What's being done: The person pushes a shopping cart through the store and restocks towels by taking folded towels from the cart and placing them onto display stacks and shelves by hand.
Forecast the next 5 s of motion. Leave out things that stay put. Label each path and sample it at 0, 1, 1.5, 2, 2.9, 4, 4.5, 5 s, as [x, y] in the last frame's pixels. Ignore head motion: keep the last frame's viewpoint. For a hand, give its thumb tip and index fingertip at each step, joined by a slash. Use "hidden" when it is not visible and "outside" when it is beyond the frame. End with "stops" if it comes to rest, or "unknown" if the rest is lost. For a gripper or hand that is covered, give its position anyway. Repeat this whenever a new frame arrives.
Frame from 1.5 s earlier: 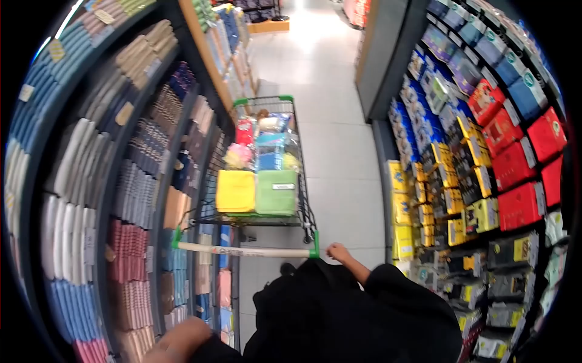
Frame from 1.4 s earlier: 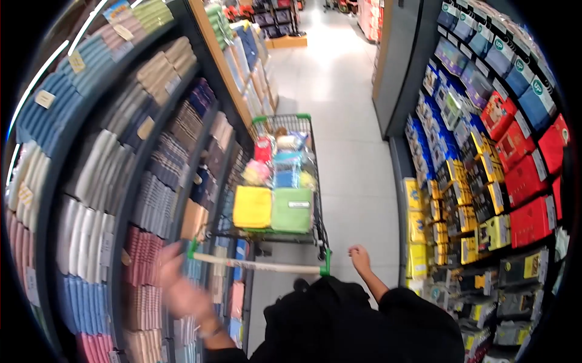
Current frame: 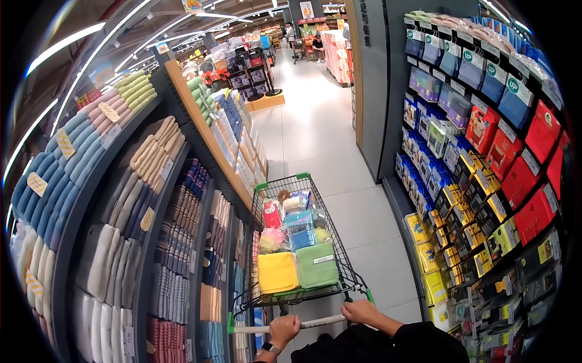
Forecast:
shopping cart with green trim: [295, 245] [314, 170] [299, 140] [298, 118] [286, 95] [272, 82] [266, 81] [257, 83]
folded green towels: [317, 265] [333, 179] [312, 145] [309, 119] [294, 91] [278, 76] [272, 74] [262, 76]
folded yellow towels: [277, 271] [303, 185] [287, 150] [288, 126] [280, 99] [268, 85] [263, 83] [255, 86]
left hand: [298, 318]/[292, 324] [317, 235]/[312, 242] [286, 194]/[282, 204] [289, 161]/[286, 169] [282, 123]/[281, 128] [274, 99]/[273, 102] [272, 93]/[271, 96] [269, 89]/[269, 92]
right hand: [342, 309]/[349, 311] [353, 226]/[360, 232] [334, 191]/[340, 197] [330, 157]/[336, 162] [313, 116]/[317, 120] [296, 92]/[299, 94] [291, 87]/[294, 88] [285, 85]/[288, 85]

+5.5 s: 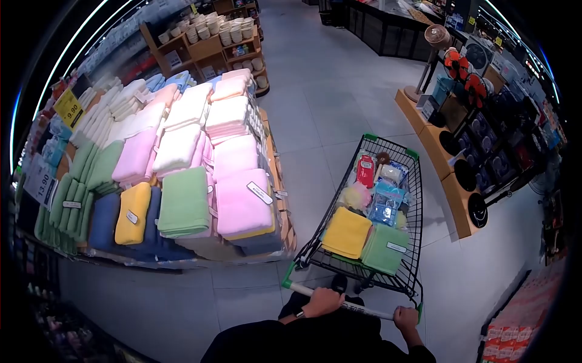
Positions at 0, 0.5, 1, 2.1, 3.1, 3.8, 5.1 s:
shopping cart with green trim: [373, 216] [352, 186] [332, 171] [325, 156] [320, 149] stops
folded green towels: [386, 249] [379, 207] [356, 184] [354, 156] [338, 132] [314, 158] [239, 194]
folded yellow towels: [346, 232] [336, 207] [317, 193] [319, 171] [313, 177] stops
left hand: [343, 296]/[330, 302] [357, 259]/[347, 270] [351, 235]/[342, 247] [358, 202]/[354, 215] [324, 171]/[314, 165] [261, 148]/[281, 147] [237, 219]/[216, 219]
right hand: [398, 309]/[399, 314] [411, 251]/[414, 257] [403, 221]/[407, 226] [350, 145]/[352, 148] [352, 122]/[347, 115] [331, 126]/[318, 131] [269, 162]/[255, 152]

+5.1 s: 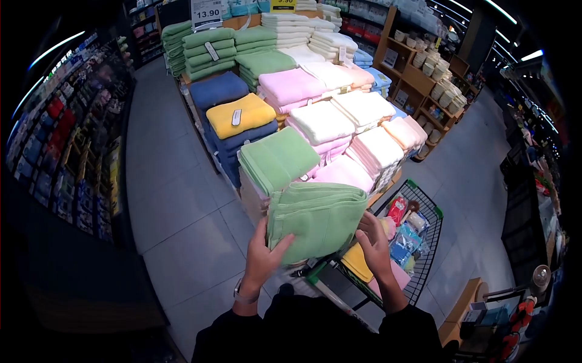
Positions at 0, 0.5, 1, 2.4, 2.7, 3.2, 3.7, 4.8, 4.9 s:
folded green towels: [315, 221] [320, 229] [310, 212] [278, 153] stops
folded yellow towels: [357, 261] [357, 261] [357, 261] [357, 261] [357, 261] [357, 261] [363, 257] [391, 265] [389, 265]
left hand: [291, 238]/[281, 217] [289, 251]/[274, 217] [256, 232]/[275, 231] [255, 148]/[245, 143] [255, 156]/[229, 145] [304, 191]/[307, 174] [343, 293]/[344, 288] [395, 248]/[393, 240] [394, 252]/[392, 244]
right hand: [357, 234]/[360, 213] [352, 231]/[340, 223] [340, 205]/[331, 196] [314, 162]/[322, 148] [308, 158]/[315, 145] [359, 219]/[361, 209] [369, 265]/[371, 268] [419, 280]/[414, 266] [417, 279]/[411, 264]

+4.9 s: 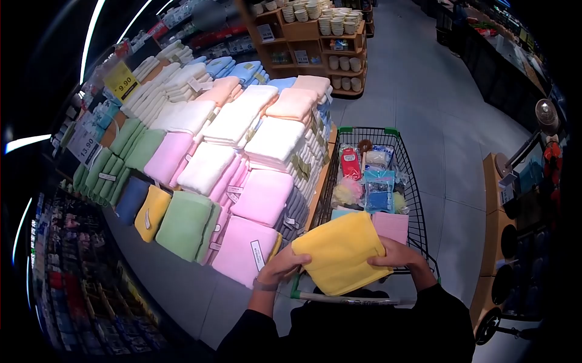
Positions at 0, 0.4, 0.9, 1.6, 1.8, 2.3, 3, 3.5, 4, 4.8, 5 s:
folded yellow towels: [342, 253] [316, 246] [310, 241] [285, 214] [281, 188] [253, 191] [256, 191] [249, 194] [257, 191] stops
left hand: [312, 257]/[320, 240] [280, 257]/[283, 239] [272, 266]/[279, 246] [279, 245]/[275, 230] [259, 264]/[254, 250] [259, 282]/[262, 274] [264, 282]/[268, 276] [270, 282]/[275, 277] [274, 283]/[279, 279] [341, 288]/[333, 296] [344, 292]/[335, 300]
right hand: [367, 262]/[359, 244] [372, 226]/[356, 224] [337, 247]/[333, 235] [306, 214]/[298, 207] [295, 191]/[290, 185] [265, 192]/[263, 190] [273, 192]/[271, 188] [264, 194]/[263, 178] [239, 201]/[241, 195] [407, 284]/[408, 287] [410, 293]/[414, 300]

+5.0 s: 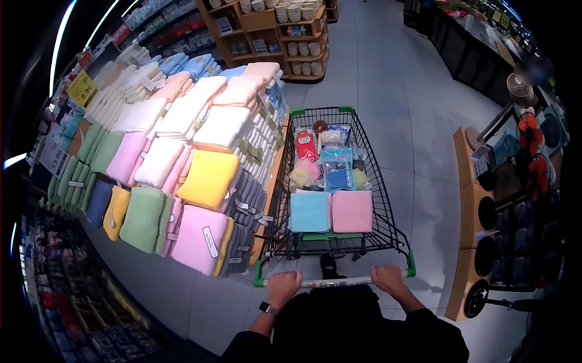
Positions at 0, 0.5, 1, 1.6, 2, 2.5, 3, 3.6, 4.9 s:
shopping cart with green trim: [331, 187] [336, 227] [349, 265] [374, 312] [371, 330] [345, 350] outside outside [148, 322]
left hand: [300, 272]/[293, 280] [300, 305]/[293, 311] [309, 339]/[304, 342] outside outside outside outside outside [176, 360]/[183, 362]
right hand: [372, 269]/[378, 277] [372, 303]/[378, 307] [375, 340]/[380, 340] [413, 362]/[416, 357] outside outside outside outside [182, 327]/[180, 321]

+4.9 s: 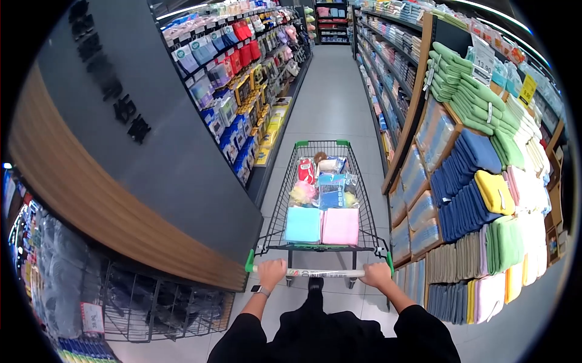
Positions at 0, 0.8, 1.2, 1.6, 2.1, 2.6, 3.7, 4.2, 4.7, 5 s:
shopping cart with green trim: [323, 201] [336, 136] [344, 118] [345, 105] [344, 95] [338, 83] [339, 64] [336, 57] [335, 53] [337, 51]
left hand: [281, 260]/[278, 268] [300, 171]/[296, 179] [311, 150]/[308, 155] [320, 133]/[317, 139] [320, 119]/[317, 124] [318, 102]/[315, 106] [321, 75]/[319, 78] [321, 67]/[319, 69] [318, 61]/[316, 63] [319, 58]/[317, 60]
right hand: [360, 277]/[368, 273] [361, 196]/[368, 195] [369, 167]/[372, 166] [373, 147]/[376, 146] [368, 132]/[372, 131] [360, 112]/[364, 112] [354, 82]/[355, 82] [349, 73]/[352, 73] [343, 67]/[345, 67] [342, 64]/[344, 64]

